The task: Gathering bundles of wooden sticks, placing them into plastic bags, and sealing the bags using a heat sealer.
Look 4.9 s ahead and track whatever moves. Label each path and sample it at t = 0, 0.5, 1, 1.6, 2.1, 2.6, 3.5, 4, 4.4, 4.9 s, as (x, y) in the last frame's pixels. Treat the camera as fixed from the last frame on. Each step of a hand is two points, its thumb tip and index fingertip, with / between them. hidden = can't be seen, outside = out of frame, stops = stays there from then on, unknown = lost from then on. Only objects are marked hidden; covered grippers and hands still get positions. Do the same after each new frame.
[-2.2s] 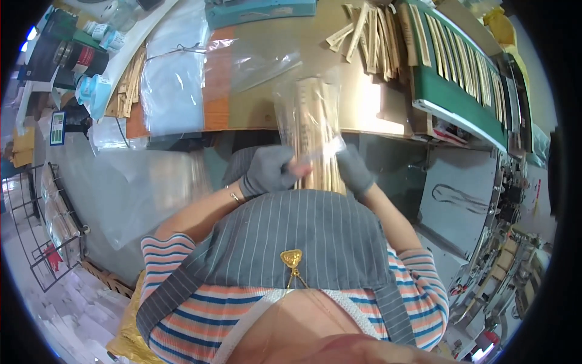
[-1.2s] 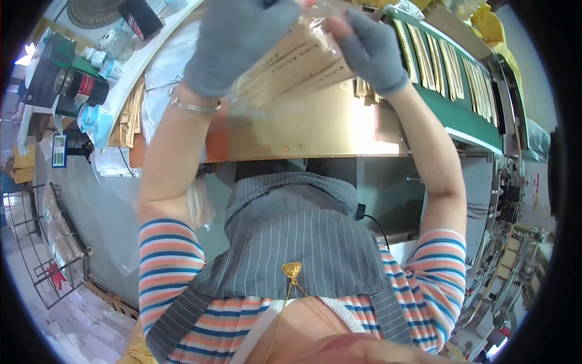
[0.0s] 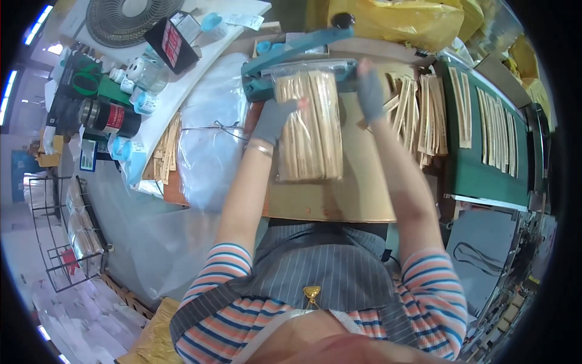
clear bag filled with wrapped sticks: (308, 126) (282, 149) (270, 148) stops
bundle of paper-wrapped sticks: (414, 114) (414, 114) (414, 114) (414, 114) (414, 114) (395, 120) (373, 153) (354, 231) (344, 243) (341, 217)
clear plastic bag: hidden (370, 122) (359, 153) (372, 169) (323, 117) (336, 106) (314, 112) (317, 130) (320, 149) (340, 207)
left hand: (306, 105)/(303, 97) (279, 144)/(271, 125) (355, 164)/(358, 163) (372, 173)/(367, 180) (334, 130)/(339, 102) (394, 102)/(373, 89) (365, 187)/(364, 126) (347, 209)/(369, 198) (359, 206)/(365, 195) (350, 251)/(336, 247)
right hand: (357, 70)/(357, 67) (413, 129)/(416, 120) (390, 154)/(388, 139) (395, 172)/(391, 184) (446, 104)/(460, 94) (414, 100)/(429, 99) (371, 192)/(393, 120) (357, 184)/(349, 148) (358, 167)/(331, 149) (364, 225)/(365, 214)

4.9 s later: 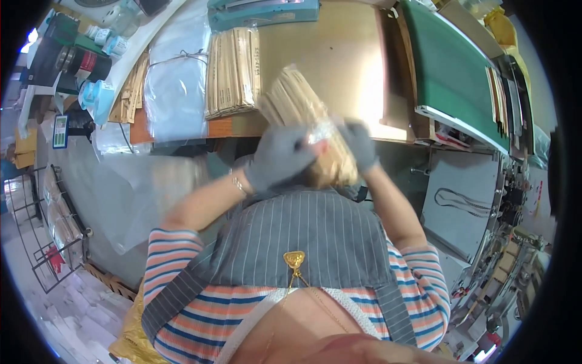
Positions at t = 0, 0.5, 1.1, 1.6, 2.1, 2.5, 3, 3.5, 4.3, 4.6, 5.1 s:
clear bag filled with wrapped sticks: (233, 71) (233, 71) (233, 71) (233, 71) (233, 71) (233, 71) (235, 119) (101, 216) hidden hidden hidden
bundle of paper-wrapped sticks: (307, 126) (337, 20) (295, 47) (272, 58) (272, 48) (260, 53) (255, 82) (86, 204) hidden hidden hidden
clear plastic bag: (307, 126) (337, 23) (298, 46) (273, 57) (272, 47) (261, 52) (256, 81) (89, 200) hidden hidden hidden
teal heat sealer: (264, 13) (264, 13) (262, 5) outside (264, 9) (266, 5) stops
large translucent plastic sack: (145, 193) (145, 193) (145, 193) (145, 193) (145, 193) (145, 193) (145, 193) (155, 208) (159, 190) (130, 171) (130, 171)
bundle of paper-wrapped sticks: (500, 98) (500, 98) (500, 98) (500, 98) (500, 98) (500, 98) (500, 98) (500, 98) (500, 98) (500, 98) (363, 36)
left hand: (320, 149)/(304, 146) outside/(293, 1) outside (268, 35)/(267, 41) (265, 27)/(264, 34) (252, 31)/(250, 30) (237, 78)/(231, 94) (121, 233)/(119, 239) (115, 249)/(114, 246) (133, 150)/(132, 144) (318, 48)/(309, 38)
right hand: (334, 132)/(333, 126) outside/(390, 2) (335, 22)/(342, 18) outside outside (278, 32)/(290, 27) (272, 86)/(267, 88) (83, 183)/(83, 174) (143, 142)/(127, 129) (282, 54)/(300, 37) (362, 42)/(385, 45)

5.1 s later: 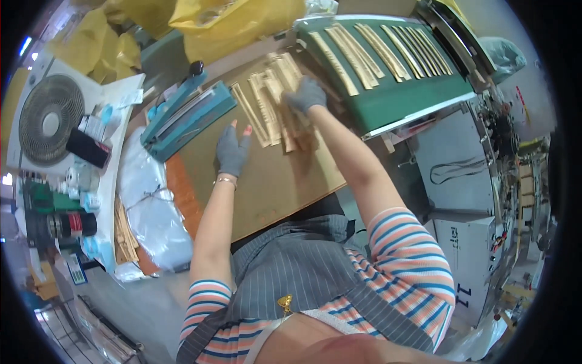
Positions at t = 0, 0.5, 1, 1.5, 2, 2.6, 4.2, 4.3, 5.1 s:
bundle of paper-wrapped sticks: (275, 102) (274, 112) (274, 112) (274, 112) (274, 112) (278, 112) (259, 239) (258, 239) (282, 232)
left hand: (247, 132)/(235, 125) (250, 119)/(232, 110) (255, 114)/(232, 107) (254, 116)/(235, 108) (259, 127)/(240, 115) (266, 111)/(246, 107) (183, 239)/(172, 238) (182, 243)/(171, 241) (169, 180)/(185, 186)
right hand: (282, 97)/(304, 83) (301, 180)/(316, 154) (298, 182)/(315, 152) (297, 182)/(313, 153) (313, 177)/(316, 152) (285, 73)/(305, 71) (223, 189)/(227, 194) (222, 188)/(226, 195) (252, 176)/(236, 175)

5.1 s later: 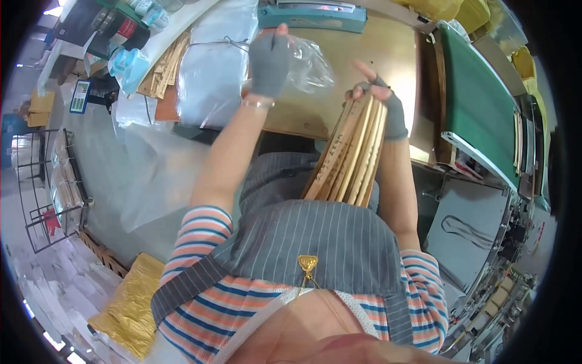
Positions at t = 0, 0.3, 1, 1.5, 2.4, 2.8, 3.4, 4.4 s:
teal heat sealer: (313, 15) (313, 15) (313, 15) (313, 15) (309, 7) stops
bundle of paper-wrapped sticks: (350, 150) (351, 147) (376, 31) (348, 48) (315, 44) (317, 45) (284, 60) (284, 60)
clear plastic bag: (305, 66) (333, 52) (376, 38) (349, 47) (315, 42) (318, 43) (284, 60) (284, 60)
clear plastic bag: hidden hidden hidden hidden hidden hidden (218, 90) (341, 80)
left hand: (287, 30)/(293, 47) (360, 105)/(342, 105) (330, 14)/(326, 22) outside (310, 29)/(310, 30) (311, 27)/(309, 29) (212, 102)/(208, 101) (327, 56)/(346, 52)
right hand: (368, 82)/(348, 73) (368, 85)/(345, 76) (420, 29)/(417, 22) (385, 29)/(387, 29) outside outside (345, 116)/(355, 98) (370, 81)/(377, 82)

